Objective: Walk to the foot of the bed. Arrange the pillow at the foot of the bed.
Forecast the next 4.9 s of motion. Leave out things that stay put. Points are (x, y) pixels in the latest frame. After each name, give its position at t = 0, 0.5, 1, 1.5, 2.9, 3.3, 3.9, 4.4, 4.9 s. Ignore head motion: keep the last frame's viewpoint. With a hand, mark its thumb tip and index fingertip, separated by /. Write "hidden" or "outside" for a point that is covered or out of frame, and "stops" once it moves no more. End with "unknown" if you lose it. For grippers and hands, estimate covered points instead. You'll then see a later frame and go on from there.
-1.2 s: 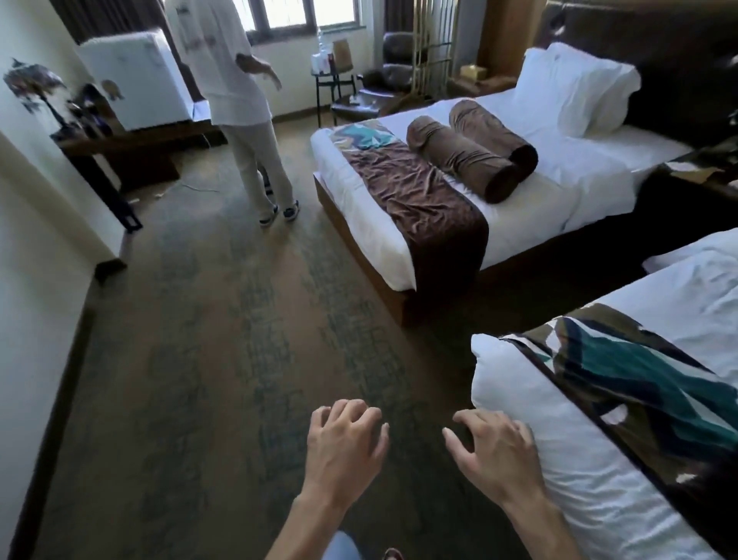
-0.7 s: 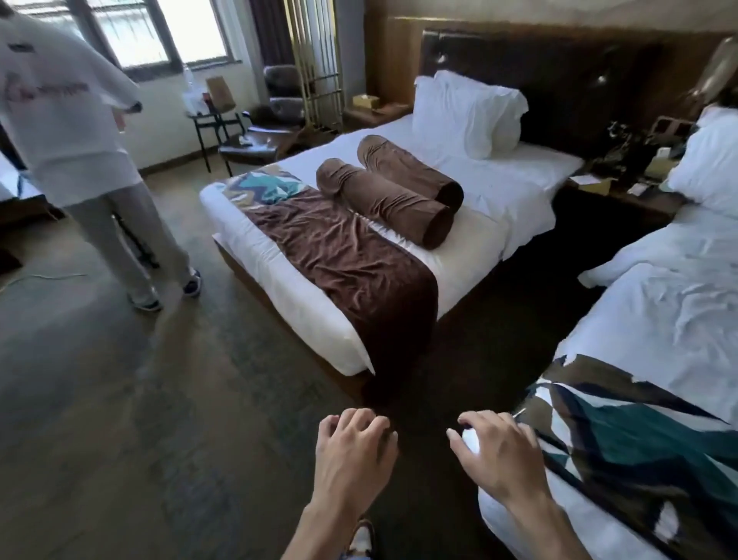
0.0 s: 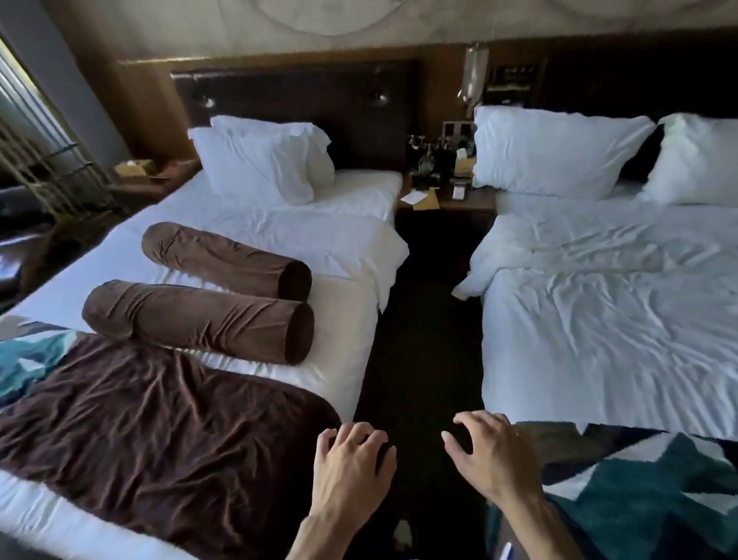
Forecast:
white pillow: (553, 152) (553, 152) (553, 152) (553, 152) (532, 150) (535, 151) (561, 133) (570, 145) (570, 142)
left hand: (393, 453)/(386, 450) (406, 266)/(403, 271) (444, 181)/(442, 187) (499, 148)/(497, 154) (524, 115)/(517, 117) (525, 118)/(517, 123) (545, 102)/(536, 110) (558, 112)/(548, 118) (552, 114)/(541, 121)
right hand: (445, 436)/(456, 429) (449, 264)/(459, 268) (478, 189)/(487, 193) (531, 154)/(537, 161) (586, 121)/(587, 126) (592, 123)/(592, 131) (624, 96)/(623, 106) (630, 114)/(631, 126) (632, 111)/(633, 122)

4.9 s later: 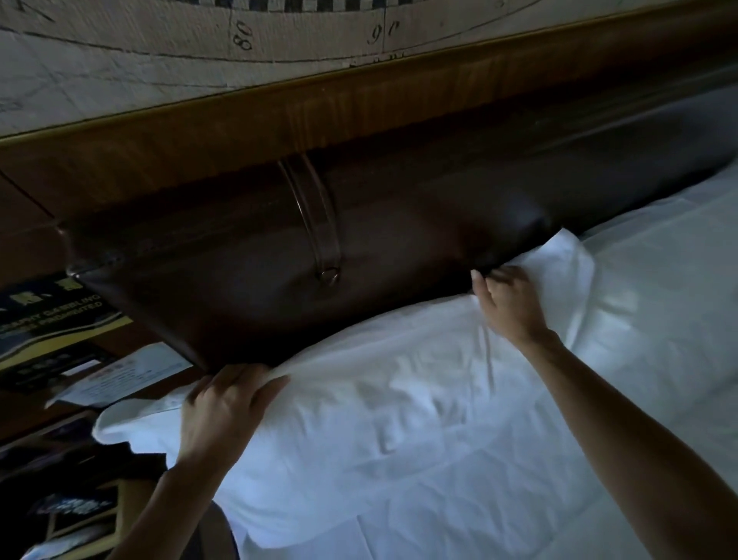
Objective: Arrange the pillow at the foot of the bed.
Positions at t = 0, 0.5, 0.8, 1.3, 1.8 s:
left hand: (281, 377)/(258, 387) (236, 372)/(217, 390) (260, 395)/(256, 378) (272, 404)/(277, 367) (248, 437)/(254, 394)
right hand: (482, 266)/(490, 287) (515, 247)/(524, 279) (490, 274)/(488, 286) (476, 309)/(469, 290) (497, 339)/(500, 329)

